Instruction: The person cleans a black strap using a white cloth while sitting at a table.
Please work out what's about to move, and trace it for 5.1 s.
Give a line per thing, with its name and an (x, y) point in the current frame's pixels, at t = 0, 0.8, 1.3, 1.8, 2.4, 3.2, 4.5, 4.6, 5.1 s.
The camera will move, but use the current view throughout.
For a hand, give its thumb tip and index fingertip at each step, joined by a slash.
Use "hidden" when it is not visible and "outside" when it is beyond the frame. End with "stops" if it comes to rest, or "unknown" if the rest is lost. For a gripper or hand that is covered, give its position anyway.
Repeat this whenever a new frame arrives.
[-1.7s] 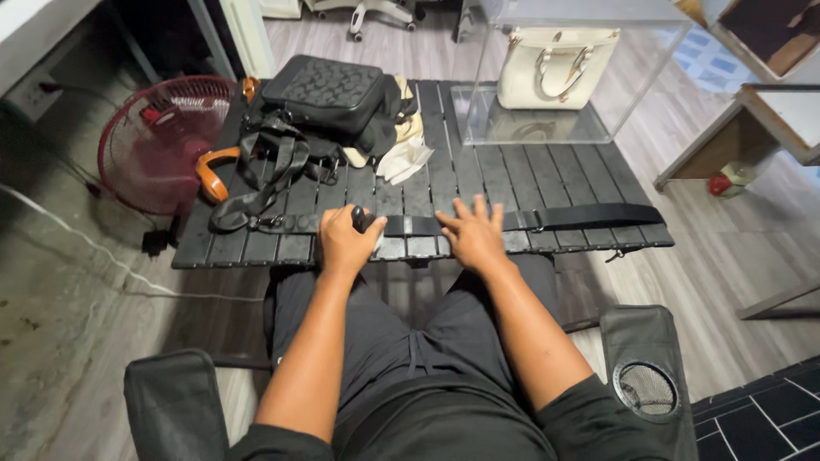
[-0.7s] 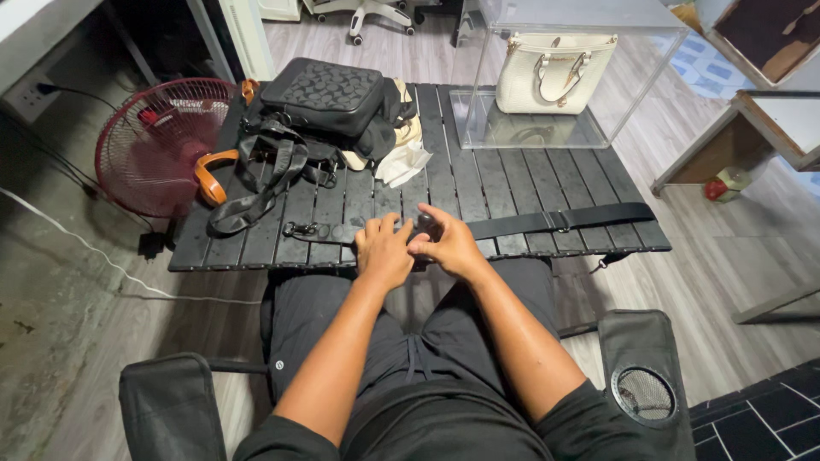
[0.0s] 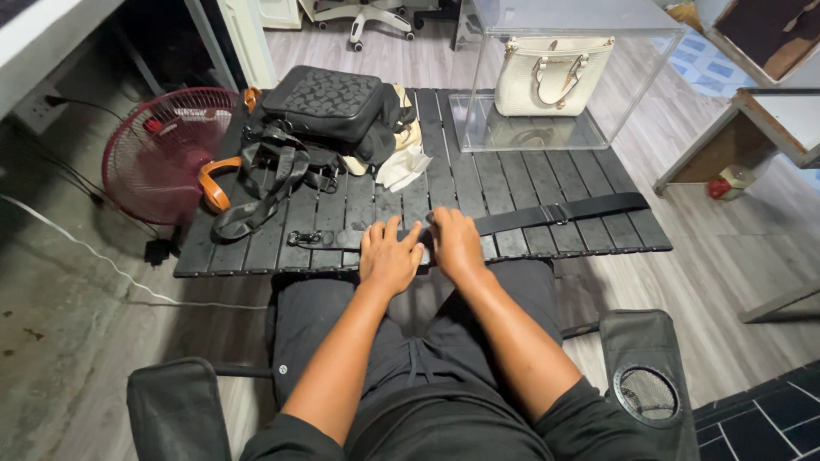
small dark brush with white bristles: (432, 223) (518, 210) (500, 215) (432, 224) (426, 221) (426, 218) (442, 231) (433, 235) (436, 225)
right hand: (441, 226)/(442, 217) (512, 207)/(511, 198) (505, 212)/(506, 201) (435, 233)/(437, 216) (431, 226)/(431, 215) (420, 223)/(427, 212) (447, 236)/(446, 223) (429, 244)/(430, 236) (442, 232)/(439, 217)

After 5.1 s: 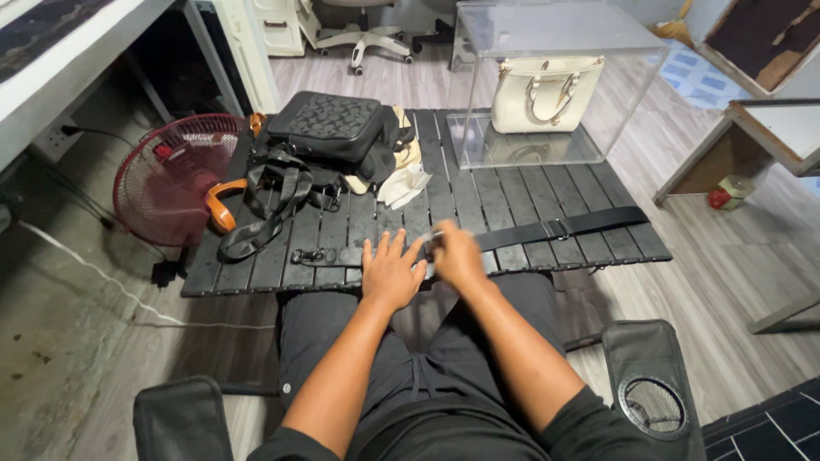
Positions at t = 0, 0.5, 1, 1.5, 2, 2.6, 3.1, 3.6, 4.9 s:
long black strap with metal clip: (489, 239) (498, 239) (488, 242) (500, 237) stops
small dark brush with white bristles: (434, 239) (446, 236) (475, 225) (440, 237) (436, 239) (451, 234) (437, 236) (420, 236) (434, 246)
left hand: (423, 264)/(418, 239) (422, 265)/(416, 240) (412, 263)/(399, 231) (410, 260)/(407, 242) stops
right hand: (440, 246)/(437, 231) (452, 241)/(449, 228) (476, 227)/(484, 218) (447, 231)/(449, 229) (441, 241)/(443, 235) (449, 234)/(459, 223) (435, 237)/(438, 224) (422, 243)/(424, 229) (438, 245)/(435, 236)

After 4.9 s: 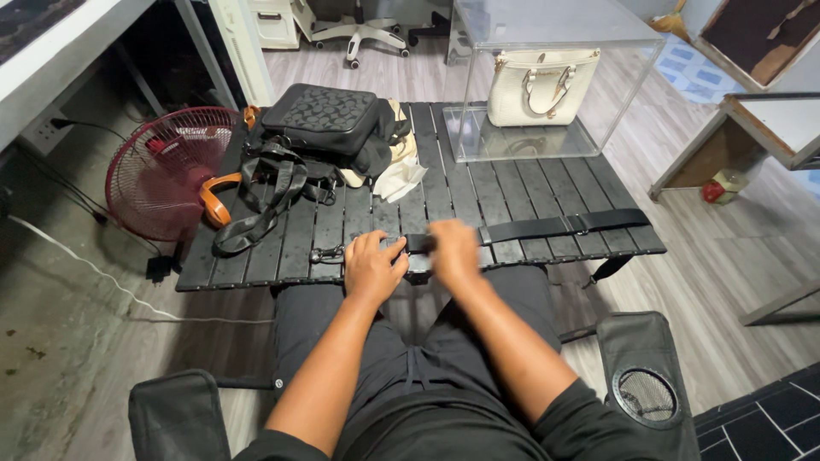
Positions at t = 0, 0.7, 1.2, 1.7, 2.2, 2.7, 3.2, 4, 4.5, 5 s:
long black strap with metal clip: (502, 232) (502, 233) (502, 234) (512, 231) (509, 232) (506, 234) (506, 235) (512, 232) (524, 237) (538, 242)
small dark brush with white bristles: (430, 239) (437, 228) (414, 228) (461, 227) (457, 233) (408, 238) (420, 238) (465, 226) (480, 221) (472, 213)
left hand: (404, 257)/(403, 241) (405, 257)/(404, 241) (405, 258)/(403, 241) (404, 257)/(403, 241) (404, 258)/(404, 241) (404, 262)/(401, 244) (406, 257)/(390, 235) (366, 262)/(342, 244) (381, 265)/(366, 246) (393, 266)/(378, 247)
right hand: (435, 239)/(432, 230) (444, 235)/(438, 216) (417, 234)/(419, 217) (467, 229)/(465, 215) (462, 237)/(458, 224) (422, 244)/(420, 230) (429, 244)/(426, 227) (463, 224)/(467, 216) (475, 223)/(481, 214) (480, 219)/(481, 208)

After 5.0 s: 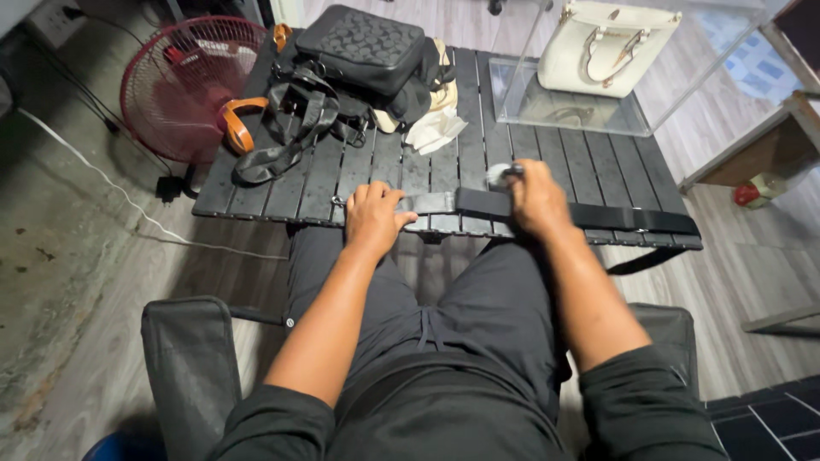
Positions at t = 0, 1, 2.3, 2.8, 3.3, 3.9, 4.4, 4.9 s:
small dark brush with white bristles: (506, 173) (419, 196) (427, 196) (390, 198) (397, 193) (403, 196) (430, 202) (452, 210)
left hand: (414, 218)/(402, 195) (397, 209)/(408, 200) (406, 209)/(413, 181) (386, 194)/(387, 179) (386, 199)/(398, 182) (397, 198)/(407, 190) (420, 208)/(432, 197) (447, 211)/(446, 198)
right hand: (514, 180)/(516, 169) (420, 201)/(430, 196) (421, 203)/(433, 200) (445, 208)/(460, 180) (445, 211)/(455, 187) (444, 211)/(454, 186) (444, 212)/(454, 187) (451, 213)/(454, 184)

